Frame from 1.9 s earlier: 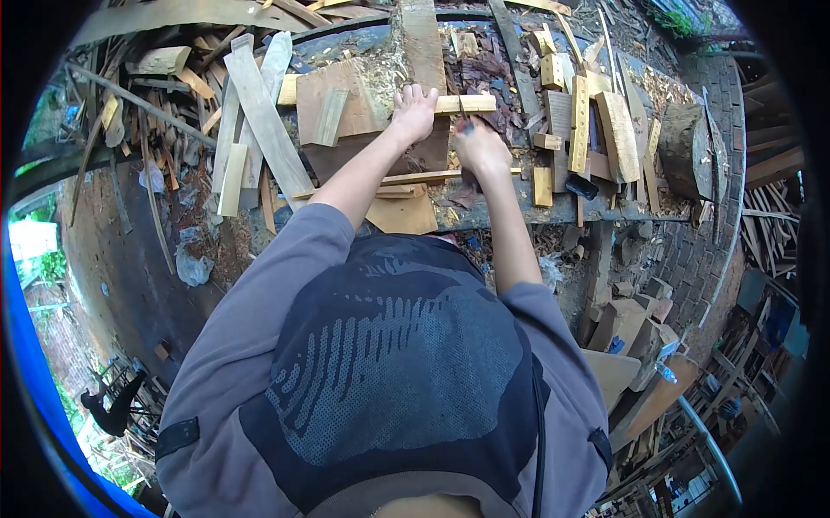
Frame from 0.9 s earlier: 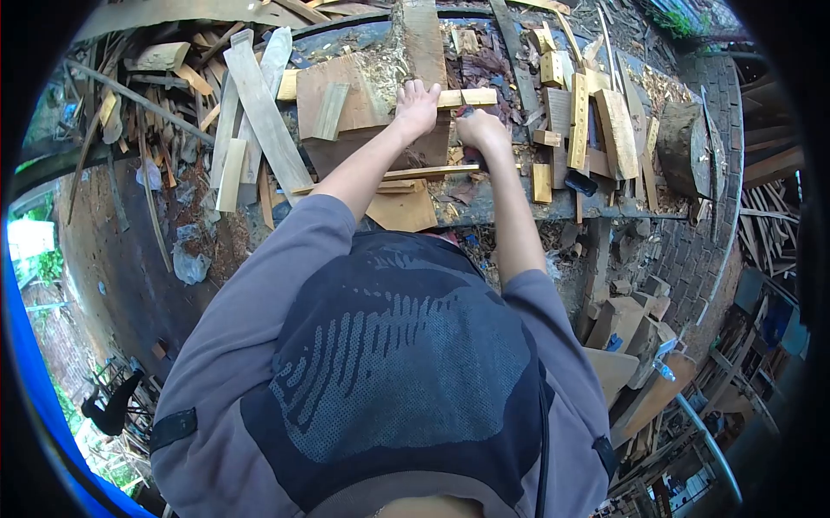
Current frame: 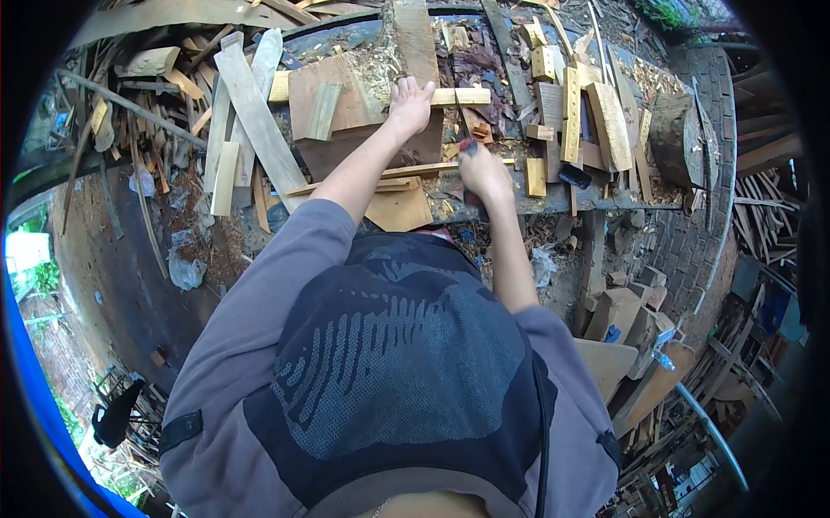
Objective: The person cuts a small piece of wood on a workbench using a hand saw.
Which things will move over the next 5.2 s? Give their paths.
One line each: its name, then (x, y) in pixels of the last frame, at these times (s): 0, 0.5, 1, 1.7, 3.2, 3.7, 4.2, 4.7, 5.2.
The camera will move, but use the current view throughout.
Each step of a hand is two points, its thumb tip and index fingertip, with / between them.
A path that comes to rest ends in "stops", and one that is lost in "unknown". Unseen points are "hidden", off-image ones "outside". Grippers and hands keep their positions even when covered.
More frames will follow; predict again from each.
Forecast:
hand saw with red handle: (463, 126) (464, 134) (473, 136) (466, 127) (468, 140) (471, 137) (472, 145) (474, 134) (473, 138)
right hand: (463, 153)/(471, 153) (462, 164)/(478, 163) (477, 176)/(490, 177) (460, 154)/(473, 155) (466, 174)/(483, 179) (469, 168)/(483, 168) (469, 173)/(485, 176) (473, 166)/(488, 172) (471, 167)/(484, 168)

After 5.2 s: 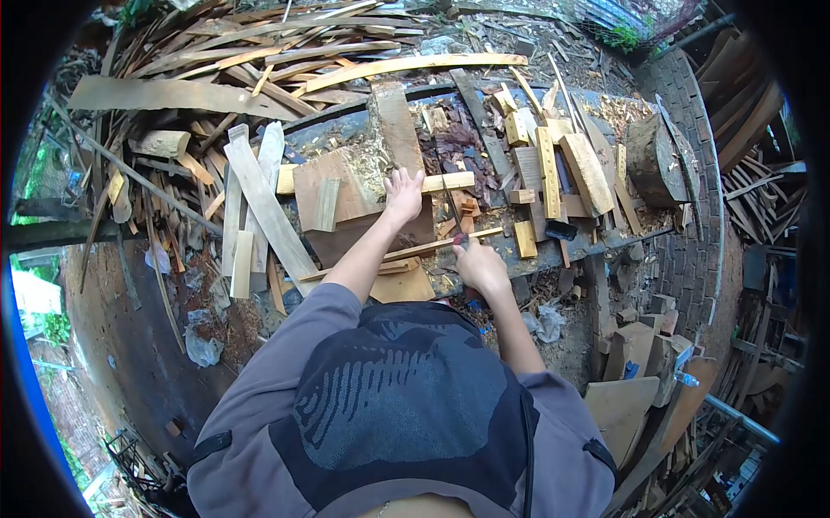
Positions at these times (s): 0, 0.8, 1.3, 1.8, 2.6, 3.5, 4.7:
hand saw with red handle: (455, 218) (446, 195) (451, 210) (458, 219) (457, 224) (448, 191) (446, 225)
right hand: (456, 244)/(469, 243) (441, 213)/(456, 217) (452, 237)/(466, 240) (462, 256)/(477, 256) (457, 259)/(472, 260) (448, 212)/(461, 211) (451, 258)/(468, 254)

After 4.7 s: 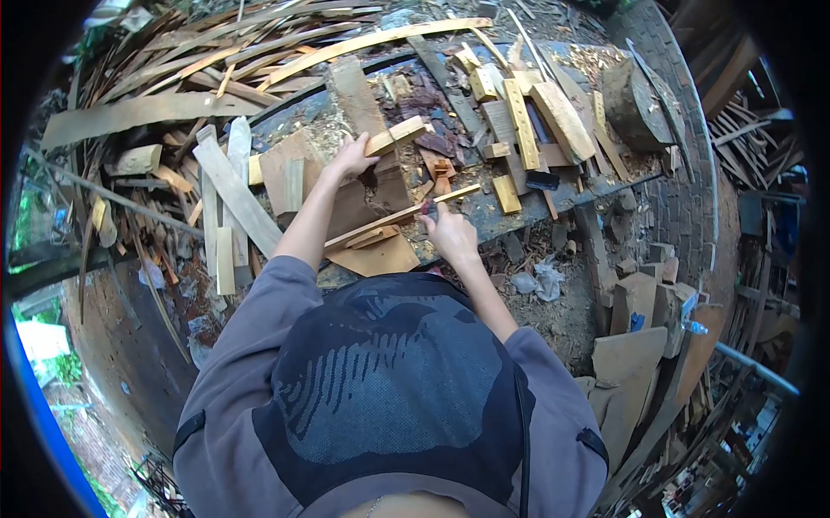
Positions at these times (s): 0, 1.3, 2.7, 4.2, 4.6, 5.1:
hand saw with red handle: (414, 185) (413, 183) (511, 130) (448, 133) (448, 133) (453, 138)
pale wood block with saw cuts: (386, 140) (386, 137) (375, 113) (366, 131) stops
left hand: (378, 160)/(368, 140) (377, 157)/(367, 136) (345, 134)/(365, 116) (330, 162)/(356, 155) (349, 194)/(360, 159) (355, 194)/(359, 161)
right hand: (424, 218)/(442, 212) (428, 219)/(441, 210) (506, 198)/(511, 187) (451, 209)/(462, 196) (452, 211)/(464, 197) (455, 217)/(469, 202)

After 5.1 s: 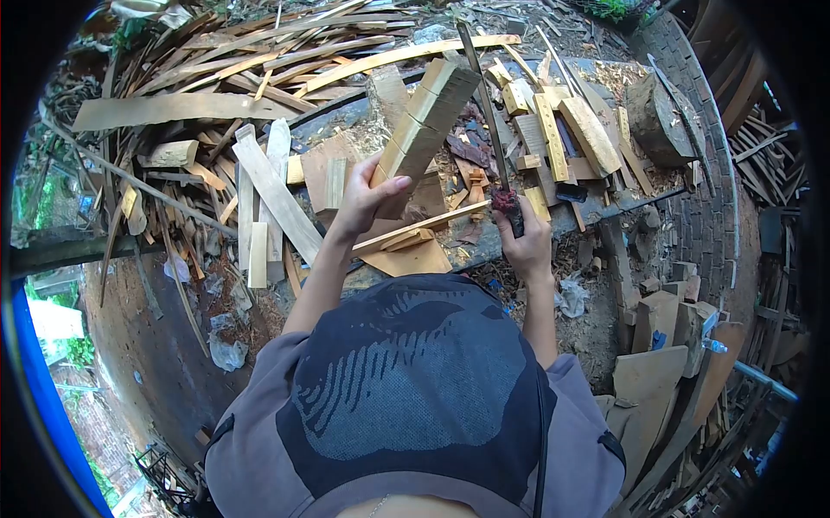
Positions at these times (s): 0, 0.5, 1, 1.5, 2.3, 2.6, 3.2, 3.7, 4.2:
hand saw with red handle: (494, 140) (476, 174) (449, 169) (449, 180) (449, 190) (439, 157) (451, 191) (453, 193) (456, 199)
pale wood block with saw cuts: (421, 131) (427, 145) (429, 148) stops
left hand: (407, 182)/(409, 156) (416, 164)/(408, 142) (420, 154)/(407, 141) (412, 136)/(391, 123) (414, 134)/(394, 117) stops
right hand: (495, 213)/(508, 200) (475, 209)/(485, 201) (452, 199)/(463, 200) (456, 208)/(467, 205) (455, 223)/(464, 214) (444, 188)/(453, 184) (450, 221)/(459, 215) (451, 223)/(459, 218) (453, 227)/(462, 222)

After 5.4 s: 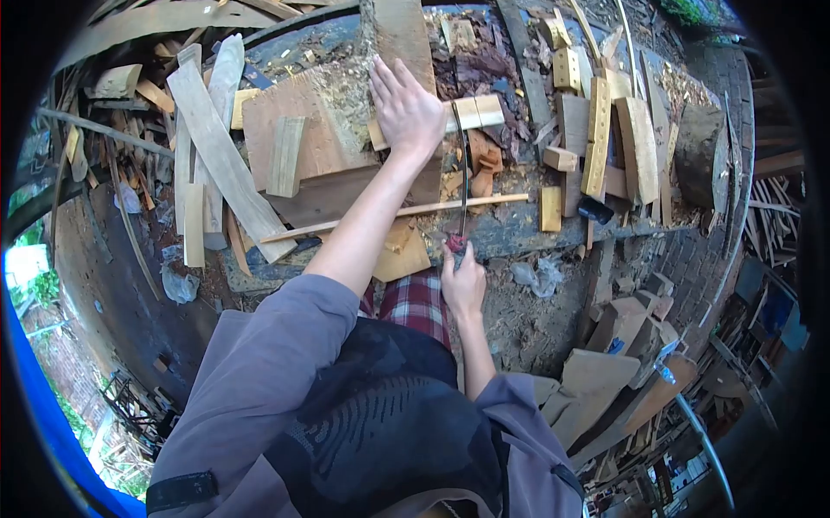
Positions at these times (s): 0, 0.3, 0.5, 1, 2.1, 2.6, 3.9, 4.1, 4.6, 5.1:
hand saw with red handle: (464, 194) (471, 201) (479, 201) (509, 218) (461, 187) (460, 199) (460, 156) (469, 151) (466, 164) (462, 130)
pale wood block with saw cuts: (446, 119) (452, 122) (453, 122) (464, 120) (456, 121) stops
left hand: (416, 87)/(390, 58) (420, 86)/(393, 56) (421, 86)/(393, 56) (436, 95)/(417, 69) (413, 135)/(424, 102) (415, 136)/(422, 101) (418, 139)/(433, 108) (421, 139)/(433, 105) (447, 137)/(436, 103) (447, 137)/(438, 102)
right hand: (447, 247)/(466, 243) (467, 267)/(483, 259) (485, 282)/(503, 279) (520, 286)/(533, 284) (459, 241)/(475, 239) (455, 256)/(470, 256) (455, 214)/(470, 210) (457, 213)/(472, 209) (460, 231)/(473, 229) (458, 186)/(472, 182)

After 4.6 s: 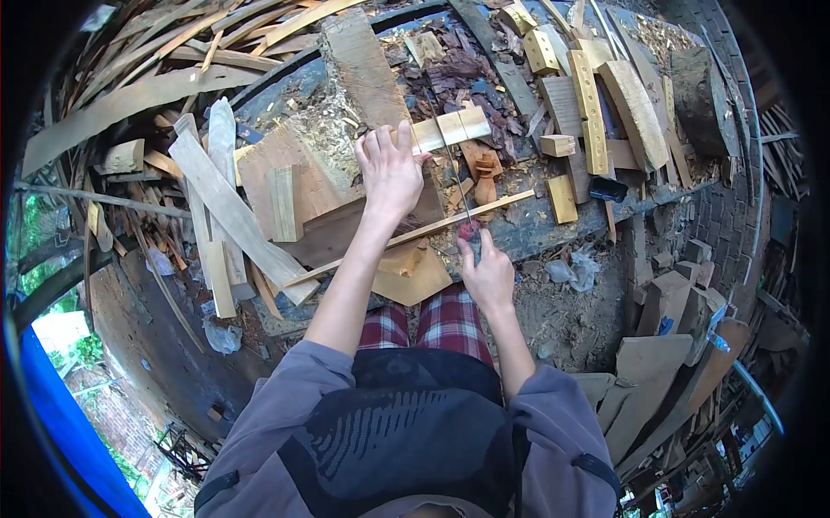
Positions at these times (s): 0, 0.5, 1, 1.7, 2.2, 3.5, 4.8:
hand saw with red handle: (455, 175) (440, 142) (441, 141) (462, 195) (458, 179) (441, 137) (463, 196)
right hand: (462, 243)/(478, 238) (449, 199)/(464, 191) (448, 199)/(464, 190) (459, 252)/(472, 243) (458, 238)/(472, 231) (442, 190)/(461, 190) (458, 253)/(473, 247)

